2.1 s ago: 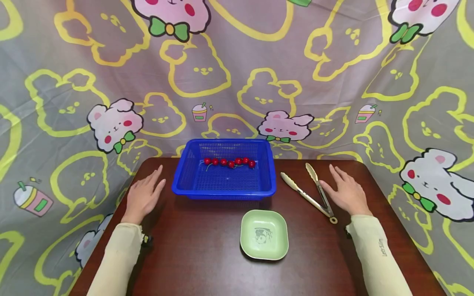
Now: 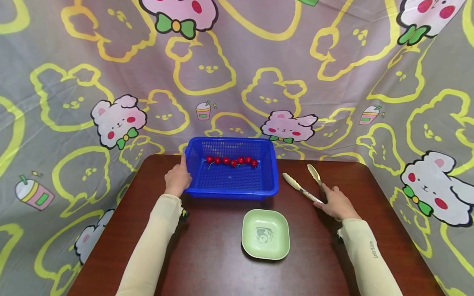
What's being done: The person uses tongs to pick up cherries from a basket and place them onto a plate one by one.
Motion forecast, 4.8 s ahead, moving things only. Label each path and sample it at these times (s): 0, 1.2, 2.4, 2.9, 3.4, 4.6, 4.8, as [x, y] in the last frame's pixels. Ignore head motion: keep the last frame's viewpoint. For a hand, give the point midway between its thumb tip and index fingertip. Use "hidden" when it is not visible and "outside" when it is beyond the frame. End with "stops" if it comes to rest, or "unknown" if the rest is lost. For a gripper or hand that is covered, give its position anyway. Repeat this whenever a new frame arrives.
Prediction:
cream-tipped metal tongs: [314, 191] [310, 171] [272, 163] [265, 163] [260, 161] [262, 168] [262, 168]
right hand: [320, 195] [315, 172] [279, 166] [269, 166] [265, 162] [264, 171] [264, 171]

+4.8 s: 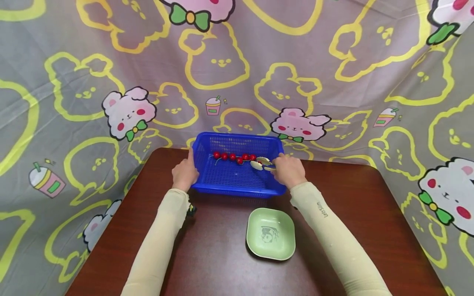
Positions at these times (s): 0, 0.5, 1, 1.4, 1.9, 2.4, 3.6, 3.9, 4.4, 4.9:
cream-tipped metal tongs: [271, 167] [271, 166] [272, 164] [273, 163] [274, 164] [285, 176] [291, 225] [289, 225] [289, 225] [287, 221]
red cherry: [260, 163] hidden hidden hidden hidden hidden hidden hidden [264, 217] [264, 213]
right hand: [273, 170] [273, 169] [274, 167] [274, 167] [277, 169] [291, 183] [301, 230] [298, 230] [298, 231] [296, 226]

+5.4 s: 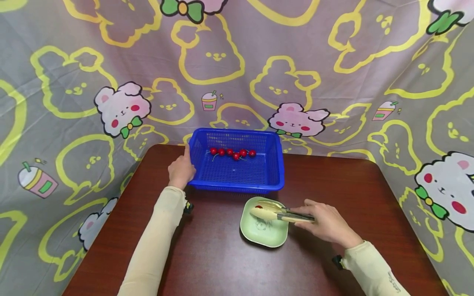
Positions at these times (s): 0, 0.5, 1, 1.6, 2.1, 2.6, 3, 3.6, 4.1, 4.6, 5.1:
cream-tipped metal tongs: [283, 214] [286, 212] [284, 192] [278, 170] [271, 163] [268, 160] stops
right hand: [293, 219] [296, 217] [296, 199] [286, 176] [276, 167] [272, 163] [270, 162] stops

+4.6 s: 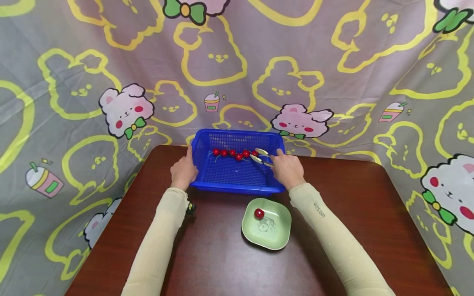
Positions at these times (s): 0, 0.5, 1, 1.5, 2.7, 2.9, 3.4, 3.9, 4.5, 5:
cream-tipped metal tongs: [269, 160] [268, 160] [268, 157] [269, 155] [281, 170] [285, 175] [299, 195] [304, 209] [301, 215] [298, 215]
red cherry: [256, 153] [251, 151] [249, 147] [249, 143] [256, 154] [258, 160] [262, 180] [266, 198] [265, 207] [266, 208]
right hand: [272, 164] [270, 162] [271, 161] [273, 159] [290, 178] [295, 184] [310, 203] [316, 215] [312, 220] [310, 221]

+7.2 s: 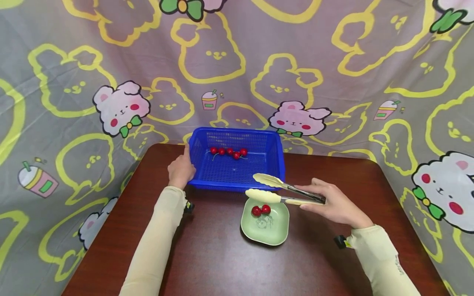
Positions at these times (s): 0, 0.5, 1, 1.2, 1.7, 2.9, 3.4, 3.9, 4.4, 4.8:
cream-tipped metal tongs: [287, 193] [269, 172] [259, 163] [257, 162] [257, 162] [254, 161] [254, 159] [255, 158] [258, 158] [259, 159]
right hand: [297, 198] [276, 176] [262, 165] [260, 165] [257, 164] [257, 163] [258, 163] [260, 162] [264, 163] [265, 164]

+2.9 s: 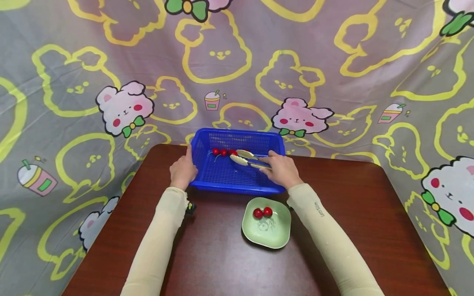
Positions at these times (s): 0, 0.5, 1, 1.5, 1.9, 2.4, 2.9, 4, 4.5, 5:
cream-tipped metal tongs: [256, 162] [257, 161] [257, 159] [260, 159] [262, 160] [267, 161] [276, 169] [294, 184] [300, 197] [307, 209]
red cherry: [235, 154] [235, 151] [236, 149] [238, 148] [240, 148] [243, 149] [252, 155] [264, 168] [266, 180] [271, 194]
right hand: [259, 165] [261, 164] [263, 163] [267, 164] [268, 165] [274, 168] [284, 176] [305, 195] [312, 207] [319, 217]

